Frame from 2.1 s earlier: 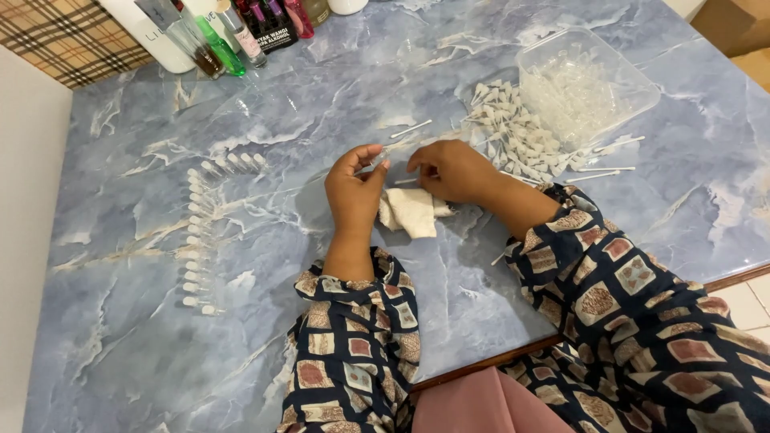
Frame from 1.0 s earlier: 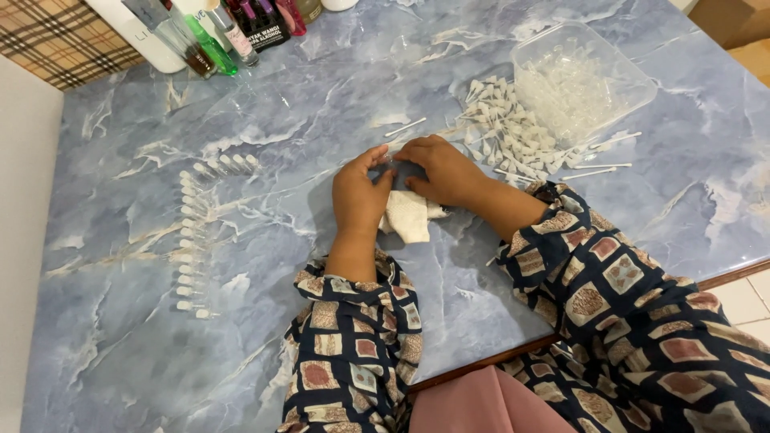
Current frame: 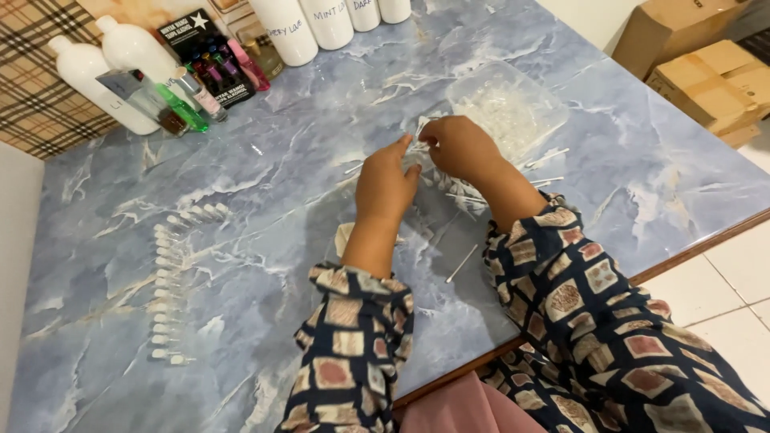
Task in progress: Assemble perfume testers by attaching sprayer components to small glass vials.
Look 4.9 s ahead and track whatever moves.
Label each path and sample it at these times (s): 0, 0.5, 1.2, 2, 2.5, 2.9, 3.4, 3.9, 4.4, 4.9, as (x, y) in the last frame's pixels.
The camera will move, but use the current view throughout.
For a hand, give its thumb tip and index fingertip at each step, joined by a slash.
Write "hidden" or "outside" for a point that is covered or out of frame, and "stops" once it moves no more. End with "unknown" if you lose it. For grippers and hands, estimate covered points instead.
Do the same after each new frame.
white cap with thin stem: hidden hidden (358, 183) (341, 204) (345, 203) (343, 204) (339, 203) (336, 205) (334, 205) (328, 204)
white cotton swab: hidden hidden hidden hidden hidden hidden hidden hidden (372, 218) (348, 201)
left hand: (416, 170)/(410, 138) (421, 174)/(416, 151) (360, 196)/(347, 170) (338, 204)/(340, 198) (344, 204)/(345, 197) (334, 201)/(333, 193) (334, 202)/(331, 192) (328, 204)/(328, 195) (325, 204)/(325, 193) (320, 205)/(317, 195)
right hand: (434, 148)/(426, 140) (430, 167)/(422, 163) (365, 185)/(355, 171) (353, 211)/(340, 199) (351, 206)/(349, 199) (348, 201)/(344, 201) (350, 206)/(341, 198) (375, 209)/(370, 204) (379, 212)/(385, 207) (359, 197)/(369, 198)

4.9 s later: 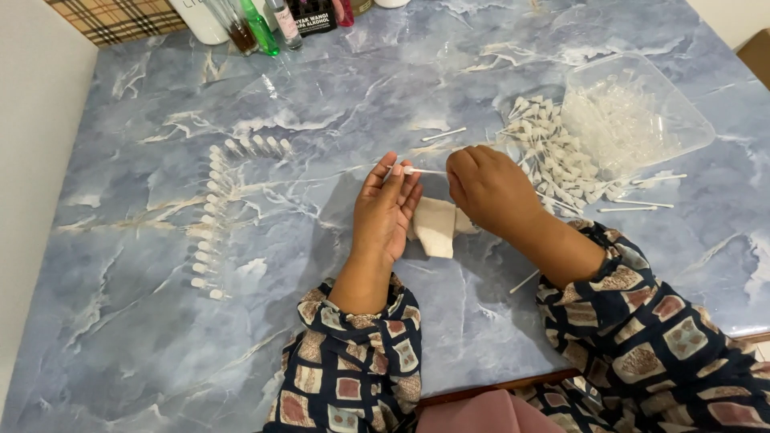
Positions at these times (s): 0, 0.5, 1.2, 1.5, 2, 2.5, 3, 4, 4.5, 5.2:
white cap with thin stem: (405, 170) (412, 171) (411, 171) (411, 171) (401, 167) (397, 167) (389, 165) (392, 160) (422, 172) hidden
white cotton swab: (433, 172) (434, 172) (432, 174) (433, 173) (442, 169) (442, 196) hidden hidden hidden hidden
small cream cloth: (436, 226) (436, 226) (436, 226) (436, 226) (436, 226) (436, 226) (436, 226) (444, 212) (446, 204) (440, 203)
left hand: (398, 168)/(395, 156) (406, 170)/(396, 155) (405, 169)/(395, 155) (405, 169)/(395, 155) (394, 167)/(386, 154) (395, 168)/(393, 156) (387, 165)/(385, 155) (393, 163)/(392, 150) (421, 177)/(424, 162) (434, 186)/(417, 147)
right hand: (448, 170)/(458, 174) (446, 169)/(446, 172) (445, 173)/(442, 172) (447, 173)/(444, 172) (456, 170)/(455, 172) (445, 190)/(441, 182) (429, 203)/(412, 195) (457, 190)/(444, 184) (462, 183)/(449, 175) (442, 184)/(444, 150)

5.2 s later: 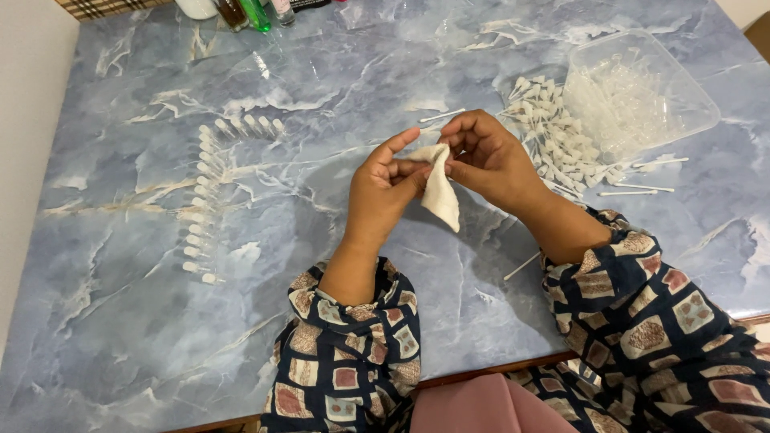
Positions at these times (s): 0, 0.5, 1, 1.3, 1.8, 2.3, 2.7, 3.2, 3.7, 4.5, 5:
white cap with thin stem: hidden hidden hidden hidden hidden (421, 157) (427, 162) (405, 152) (424, 159) (430, 141) (431, 140)
small cream cloth: (439, 186) (447, 183) (446, 185) (455, 176) (457, 170) (430, 193) (428, 202) (426, 212) (437, 214) stops
left hand: (433, 170)/(415, 129) (440, 176)/(415, 124) (437, 175)/(414, 124) (439, 176)/(414, 122) (435, 169)/(419, 129) (430, 159)/(423, 148) (429, 163)/(426, 161) (395, 148)/(397, 148) (422, 159)/(421, 153) (424, 164)/(424, 143) (428, 169)/(428, 153)
right hand: (441, 167)/(443, 132) (450, 163)/(454, 115) (449, 169)/(447, 115) (458, 155)/(459, 105) (465, 149)/(463, 104) (431, 174)/(430, 145) (435, 174)/(436, 160) (432, 195)/(431, 171) (433, 163)/(433, 150) (439, 141)/(437, 135) (430, 154)/(427, 149)

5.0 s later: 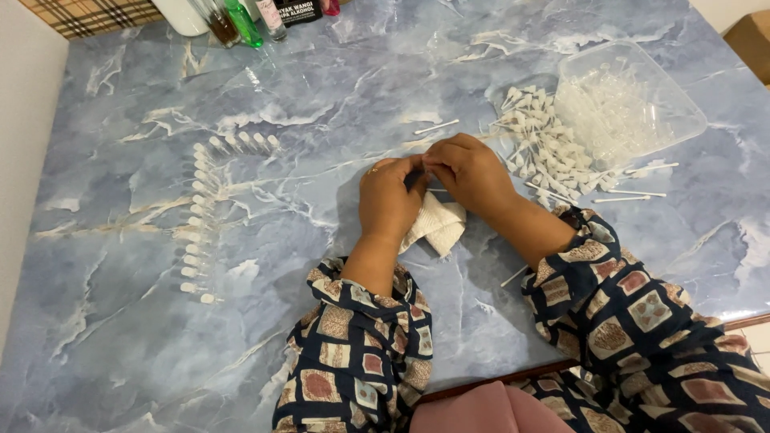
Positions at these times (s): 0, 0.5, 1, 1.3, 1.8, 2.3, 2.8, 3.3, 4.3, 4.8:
small clear glass vial: (424, 165) (426, 164) (429, 162) (437, 157) (425, 159) (430, 161) (443, 172) (442, 168) (438, 173) (435, 172)
white cap with thin stem: (427, 152) (427, 150) (428, 149) (443, 138) (436, 150) (443, 147) (441, 154) (441, 154) (435, 161) (433, 160)
left hand: (425, 180)/(425, 164) (425, 177)/(424, 162) (432, 175)/(428, 157) (422, 166)/(435, 167) (430, 174)/(421, 159) (434, 172)/(421, 160) (439, 174)/(446, 184) (447, 178)/(444, 168) (450, 183)/(442, 170) (440, 178)/(440, 162)
right hand: (427, 165)/(424, 161) (435, 166)/(426, 163) (430, 177)/(427, 142) (432, 172)/(443, 128) (436, 170)/(437, 141) (447, 150)/(443, 135) (428, 189)/(429, 139) (438, 175)/(431, 137) (432, 177)/(428, 149) (430, 179)/(427, 150)

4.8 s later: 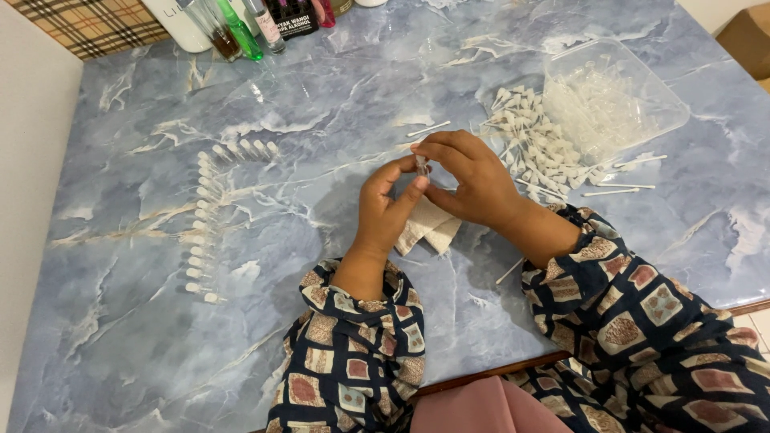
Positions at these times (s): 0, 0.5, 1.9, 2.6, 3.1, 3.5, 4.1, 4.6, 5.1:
small clear glass vial: (422, 170) (426, 170) (418, 166) (297, 162) (288, 163) (288, 159) stops
white cap with thin stem: (420, 159) (421, 160) (412, 155) (291, 152) (282, 154) (282, 150) stops
left hand: (427, 175)/(427, 161) (427, 175)/(426, 161) (421, 172)/(411, 158) (298, 166)/(291, 159) (287, 174)/(286, 161) (289, 178)/(286, 159) (290, 179)/(285, 158) (291, 180)/(285, 160) (292, 181)/(288, 167)
right hand: (418, 177)/(413, 149) (422, 173)/(413, 147) (421, 176)/(409, 148) (305, 159)/(300, 148) (296, 164)/(291, 154) (300, 159)/(295, 149) stops

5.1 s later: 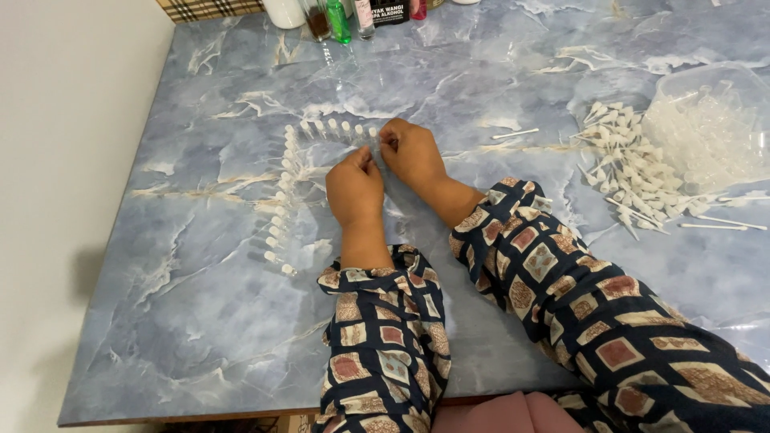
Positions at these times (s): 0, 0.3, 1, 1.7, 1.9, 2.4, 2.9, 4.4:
left hand: (371, 166)/(368, 152) (371, 168)/(368, 151) (373, 160)/(373, 143) (499, 173)/(514, 138) (497, 173)/(511, 139) (500, 173)/(513, 139) stops
right hand: (383, 147)/(382, 137) (381, 147)/(382, 141) (385, 143)/(386, 134) (500, 177)/(498, 171) stops

